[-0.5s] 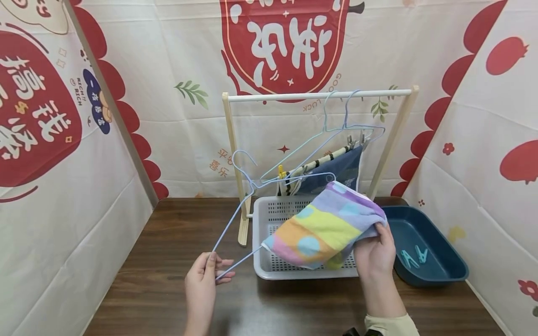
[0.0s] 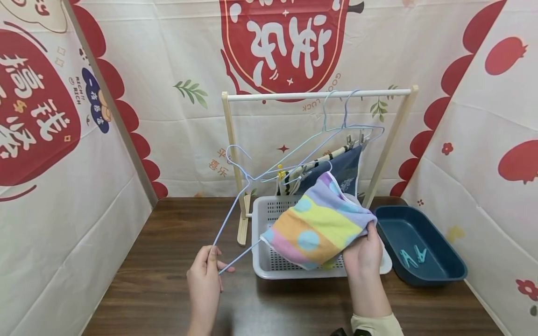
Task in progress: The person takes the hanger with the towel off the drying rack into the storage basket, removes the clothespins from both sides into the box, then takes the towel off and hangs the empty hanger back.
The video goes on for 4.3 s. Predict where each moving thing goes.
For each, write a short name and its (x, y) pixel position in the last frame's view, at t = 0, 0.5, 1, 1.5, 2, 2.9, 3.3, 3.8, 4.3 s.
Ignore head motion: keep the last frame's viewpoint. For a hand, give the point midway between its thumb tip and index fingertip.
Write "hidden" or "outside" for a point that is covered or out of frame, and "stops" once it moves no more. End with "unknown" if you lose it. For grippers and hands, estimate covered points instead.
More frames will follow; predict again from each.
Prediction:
rainbow polka-dot towel: (319, 225) (310, 225) (301, 225) (295, 226) (291, 226) (312, 237) (308, 242) stops
light blue wire hanger: (259, 201) (265, 196) (261, 190) (260, 191) (259, 189) (250, 182) (243, 180) (228, 179) (223, 177)
left hand: (228, 249) (227, 237) (226, 234) (223, 234) (221, 235) (215, 236) (211, 236) (201, 236) (199, 230)

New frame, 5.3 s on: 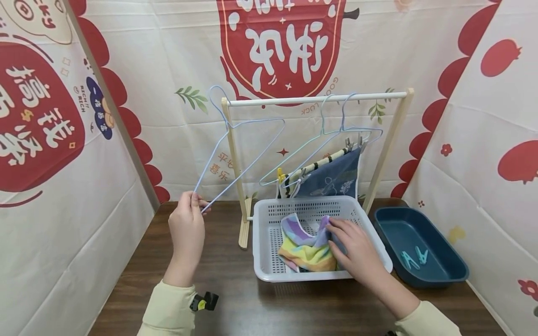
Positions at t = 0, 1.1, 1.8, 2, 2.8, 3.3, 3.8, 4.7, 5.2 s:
light blue wire hanger: (236, 147) (251, 152) stops
left hand: (207, 197) (223, 188) (222, 190) (222, 190) (217, 186) (232, 183) (259, 183) (276, 174) (285, 178)
right hand: (336, 235) (330, 232) (330, 230) (331, 230) (334, 228) stops

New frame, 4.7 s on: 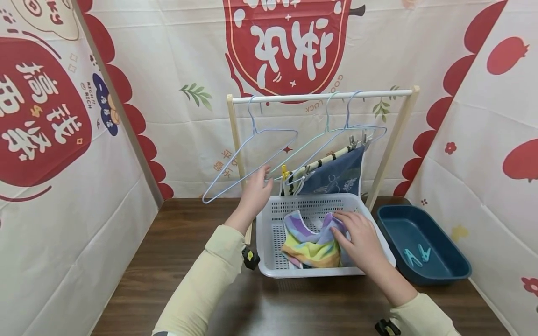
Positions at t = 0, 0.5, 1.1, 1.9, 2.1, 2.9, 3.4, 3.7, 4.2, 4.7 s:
mint green wire hanger: (321, 141) (321, 141) (321, 142) (320, 140) (319, 139) (310, 131) (303, 127) (297, 125) (289, 128) (280, 135)
cream towel with dark stripes: (316, 165) (316, 165) (316, 166) (310, 165) (308, 164) (301, 164) (298, 163) (295, 164) (292, 167) (290, 171)
gray clothespin: (352, 142) (352, 142) (347, 144) (339, 143) (336, 141) (333, 132) (332, 124) (331, 122) (329, 124) (326, 127)
yellow clothespin: (285, 172) (285, 172) (287, 178) (280, 171) (279, 171) (272, 165) (268, 164) (264, 165) (257, 174) (250, 184)
left hand: (280, 171) (289, 175) (291, 181) (286, 171) (285, 171) (277, 159) (271, 157) (266, 158) (257, 166) (247, 177)
right hand: (340, 222) (339, 222) (338, 220) (334, 213) (334, 211) stops

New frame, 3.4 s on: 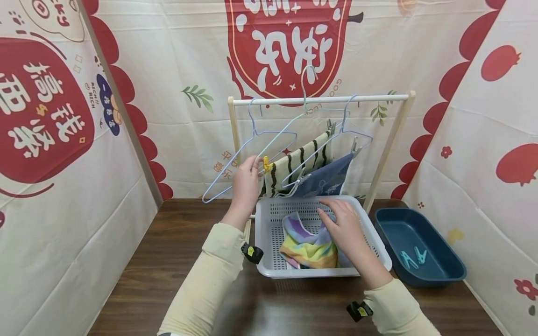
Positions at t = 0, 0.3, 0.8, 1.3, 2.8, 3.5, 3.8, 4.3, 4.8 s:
mint green wire hanger: (302, 129) (296, 127) (288, 129) (279, 136) (275, 151) (282, 155) (283, 156) (282, 158) (283, 164)
cream towel with dark stripes: (297, 164) (294, 165) (291, 168) (289, 172) (285, 185) (288, 192) (290, 192) (285, 201) (283, 208)
gray clothespin: (330, 127) (329, 125) (327, 126) (324, 129) (329, 146) (339, 157) (342, 159) (339, 164) (339, 173)
yellow clothespin: (267, 164) (263, 165) (256, 173) (249, 183) (237, 202) (239, 205) (239, 206) (234, 208) (230, 211)
left hand: (271, 158) (266, 159) (256, 167) (247, 177) (233, 196) (236, 200) (236, 201) (231, 201) (227, 204)
right hand: (327, 206) (327, 206) (329, 207) (330, 208) (325, 207) (305, 216) (307, 217) (315, 218) (321, 219)

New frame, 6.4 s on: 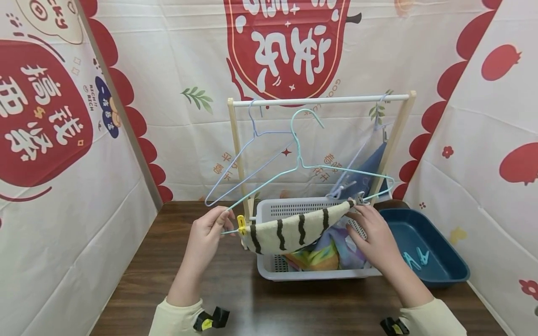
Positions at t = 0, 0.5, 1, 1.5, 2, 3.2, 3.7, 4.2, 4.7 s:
mint green wire hanger: (302, 183) (303, 186) (304, 189) (311, 196) (313, 205) (316, 222) (318, 227) (318, 234) (314, 217)
cream towel with dark stripes: (294, 231) (295, 233) (296, 235) (300, 240) (301, 246) stops
gray clothespin: (358, 200) (359, 201) (359, 204) (363, 212) (359, 223) (360, 232) (359, 235) (362, 234) (369, 227)
yellow clothespin: (242, 225) (245, 226) (247, 229) (251, 234) (250, 239) (247, 241) stops
left hand: (241, 215) (244, 218) (246, 220) (250, 225) (251, 231) (249, 237) (249, 243) (249, 247) (245, 241)
right hand: (355, 220) (369, 216) (375, 213) (373, 213) (370, 222) (372, 234) (372, 236) (375, 238) (380, 235)

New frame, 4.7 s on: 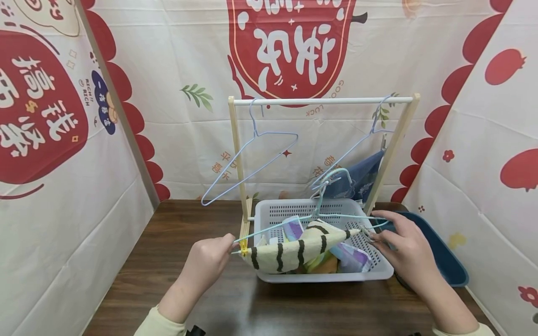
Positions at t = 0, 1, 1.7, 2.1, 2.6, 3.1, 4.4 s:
mint green wire hanger: (314, 222) (300, 171) (306, 178) stops
cream towel with dark stripes: (297, 251) (299, 224) (304, 230) stops
gray clothespin: (370, 233) (384, 232) (402, 233) (410, 242) (417, 249) (416, 253) hidden
yellow clothespin: (244, 246) (253, 221) (258, 226) stops
left hand: (242, 245) (249, 219) (256, 219) stops
right hand: (380, 242) (396, 237) (413, 236) (421, 241) (427, 249) (427, 251) (410, 243)

